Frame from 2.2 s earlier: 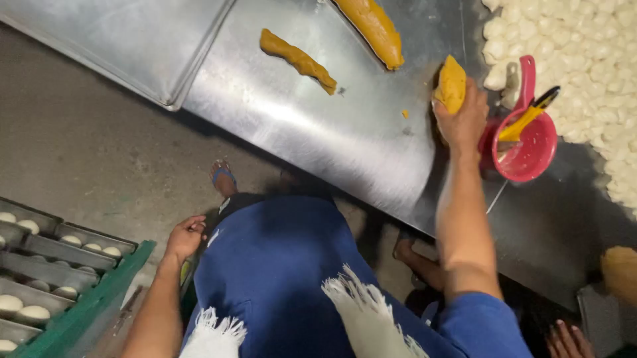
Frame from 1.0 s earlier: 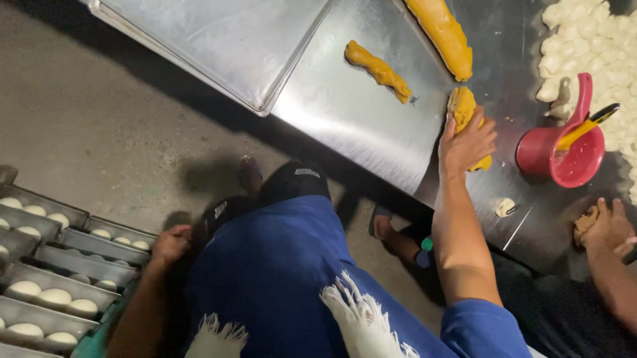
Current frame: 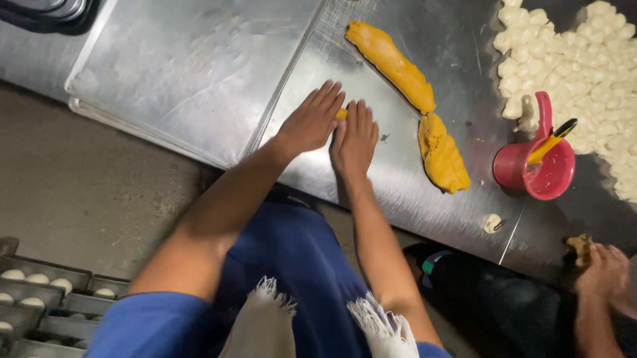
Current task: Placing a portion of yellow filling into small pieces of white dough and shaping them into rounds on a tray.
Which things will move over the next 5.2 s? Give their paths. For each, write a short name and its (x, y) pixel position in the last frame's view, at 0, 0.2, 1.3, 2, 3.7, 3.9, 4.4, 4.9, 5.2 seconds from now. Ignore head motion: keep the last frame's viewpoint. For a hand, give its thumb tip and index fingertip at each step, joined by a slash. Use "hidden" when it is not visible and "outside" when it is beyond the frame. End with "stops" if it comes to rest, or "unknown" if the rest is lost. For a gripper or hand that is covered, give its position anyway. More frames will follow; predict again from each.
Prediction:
thin roll of yellow filling: (339, 113) (333, 148) (335, 153) (359, 133) (329, 116) stops
left hand: (337, 126)/(342, 94) (312, 183)/(317, 149) (325, 183)/(332, 148) (333, 130)/(348, 122) (186, 333)/(180, 320) (181, 291)/(179, 278) (221, 220)/(229, 204) (261, 196)/(272, 183) (338, 146)/(362, 122)
right hand: (343, 126)/(354, 106) (323, 175)/(336, 150) (326, 176)/(340, 152) (380, 162)/(388, 151) unknown

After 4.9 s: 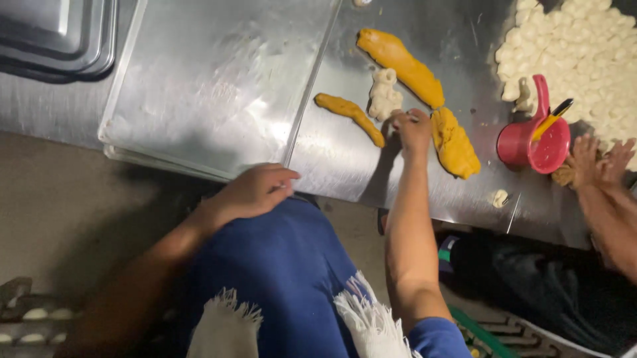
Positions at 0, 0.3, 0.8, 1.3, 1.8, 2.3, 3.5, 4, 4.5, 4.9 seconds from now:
clump of white dough: (384, 94) (376, 95) (379, 105) (384, 106) (382, 113) (381, 106) stops
small white dough round: hidden hidden hidden hidden (462, 50) (341, 147) (264, 151) (300, 144) (300, 147) (309, 156)
small portion of yellow filling: hidden hidden hidden hidden hidden hidden (379, 138) (312, 147) (303, 147) (310, 155)
left hand: (289, 189)/(297, 176) (354, 136)/(376, 111) (377, 126)/(389, 108) (367, 109)/(373, 98) (360, 120)/(364, 113) (343, 149)/(343, 139) (266, 150)/(272, 140) (298, 143)/(309, 140) (304, 155)/(308, 134) (304, 158)/(315, 138)
right hand: (398, 111)/(403, 111) (379, 112)/(387, 114) (395, 133)/(403, 128) (395, 92)/(404, 88) (456, 51)/(466, 49) (347, 147)/(344, 135) (381, 141)/(385, 136) (312, 157)/(319, 140) (307, 156)/(310, 146) (317, 160)/(322, 144)

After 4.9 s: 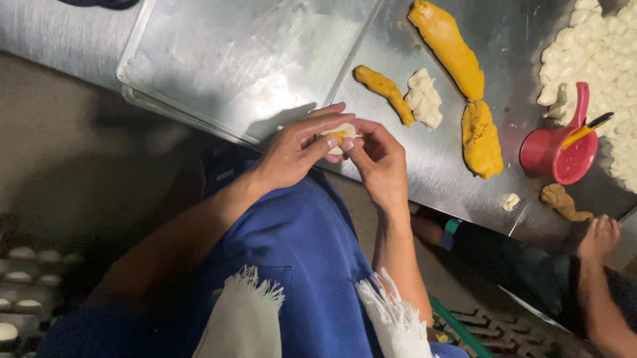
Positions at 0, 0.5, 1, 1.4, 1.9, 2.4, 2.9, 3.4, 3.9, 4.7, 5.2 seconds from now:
small white dough round: (338, 137) (343, 149) (355, 144) (354, 138) (351, 129) (347, 133) (347, 130) (356, 126) (367, 122) outside outside
left hand: (333, 139)/(349, 117) (337, 151)/(337, 94) (350, 147)/(355, 133) (353, 137)/(355, 132) (339, 133)/(349, 122) (337, 128)/(344, 122) (310, 136)/(318, 129) (358, 121)/(362, 109) (339, 149)/(342, 138) (150, 273)/(149, 262) (129, 218)/(127, 212)
right hand: (346, 142)/(354, 125) (341, 155)/(351, 140) (362, 148)/(367, 139) (356, 140)/(358, 136) (352, 133)/(357, 133) (369, 128)/(369, 117) (368, 91)/(385, 68) (417, 141)/(406, 133) (379, 119)/(374, 116) outside outside

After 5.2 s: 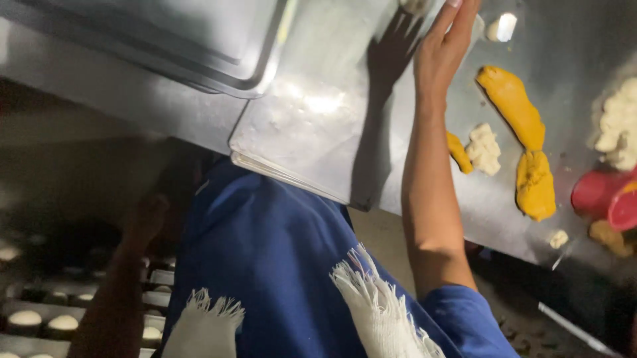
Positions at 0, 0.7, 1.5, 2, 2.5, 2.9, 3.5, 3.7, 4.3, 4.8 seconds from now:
clump of white dough: (483, 149) (460, 131) (450, 139) (445, 142) (488, 159) (472, 173) (389, 178) (389, 195) (381, 196) (375, 172)
small piece of white dough: hidden hidden hidden hidden (551, 173) (566, 191) (512, 189) (494, 188) stops
small piece of white dough: hidden hidden hidden hidden hidden hidden hidden hidden (438, 253) (464, 234)
left hand: (168, 222)/(166, 216) (218, 204)/(212, 207) (430, 161)/(447, 146) (426, 203)/(441, 193) (436, 183)/(449, 154) (480, 191)/(479, 168) (392, 177)/(391, 157) (386, 198)/(386, 179) (385, 197)/(381, 181) (379, 165)/(375, 154)
right hand: (449, 5)/outside (470, 144)/(473, 149) (477, 182)/(480, 178) (468, 139)/(486, 128) (528, 144)/(537, 144) (558, 167)/(552, 161) (522, 164)/(537, 153) (433, 195)/(452, 180) (397, 204)/(409, 194) (449, 197)/(452, 186)

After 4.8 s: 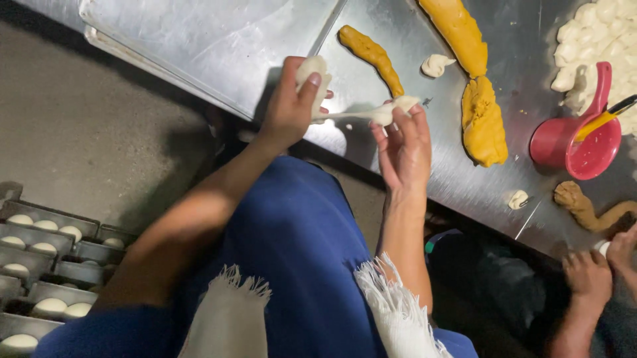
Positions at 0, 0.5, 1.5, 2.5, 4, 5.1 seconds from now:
clump of white dough: (314, 84) (290, 40) (255, 48) (290, 81) (251, 77) (308, 144)
small piece of white dough: (394, 109) (481, 109) (411, 22) stops
small piece of white dough: hidden hidden hidden (394, 137) (444, 92) (444, 92)
small piece of white dough: hidden hidden hidden hidden (481, 138) (437, 122)
left hand: (316, 74)/(314, 65) (288, 33)/(281, 21) (242, 46)/(242, 36) (293, 88)/(276, 55) (240, 75)/(244, 68) (312, 138)/(323, 135)
right hand: (399, 111)/(403, 101) (479, 111)/(486, 110) (295, 78)/(296, 26) (387, 133)/(390, 126) (481, 151)/(491, 137) (313, 143)/(313, 137)

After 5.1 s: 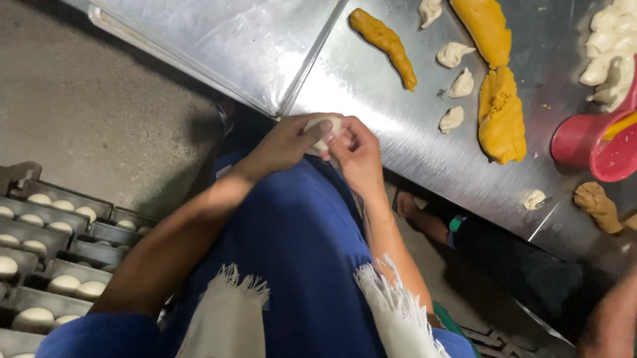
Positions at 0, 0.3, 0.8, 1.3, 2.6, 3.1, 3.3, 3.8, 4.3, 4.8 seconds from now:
thin roll of yellow filling: (387, 44) (387, 44) (386, 44) (400, 40) stops
clump of white dough: (322, 132) (320, 134) (288, 113) (282, 97) (311, 107) (328, 130) (357, 120) (367, 116) (371, 111) (362, 109)
small portion of yellow filling: hidden hidden hidden (434, 104) (310, 109) (344, 117) (358, 121) hidden hidden hidden
left hand: (326, 126)/(338, 123) (323, 120)/(332, 121) (286, 99)/(295, 103) (288, 95)/(299, 88) (305, 116)/(333, 88) (327, 130)/(346, 93) (342, 137)/(365, 106) (362, 114)/(369, 109) (365, 109)/(370, 101) (367, 97)/(369, 97)
right hand: (327, 132)/(328, 125) (334, 131)/(329, 127) (400, 80)/(414, 77) (427, 100)/(433, 97) (314, 119)/(329, 108) (326, 139)/(343, 126) (362, 134)/(371, 134) (362, 122)/(373, 113) (368, 113)/(375, 106) (367, 109)/(373, 101)

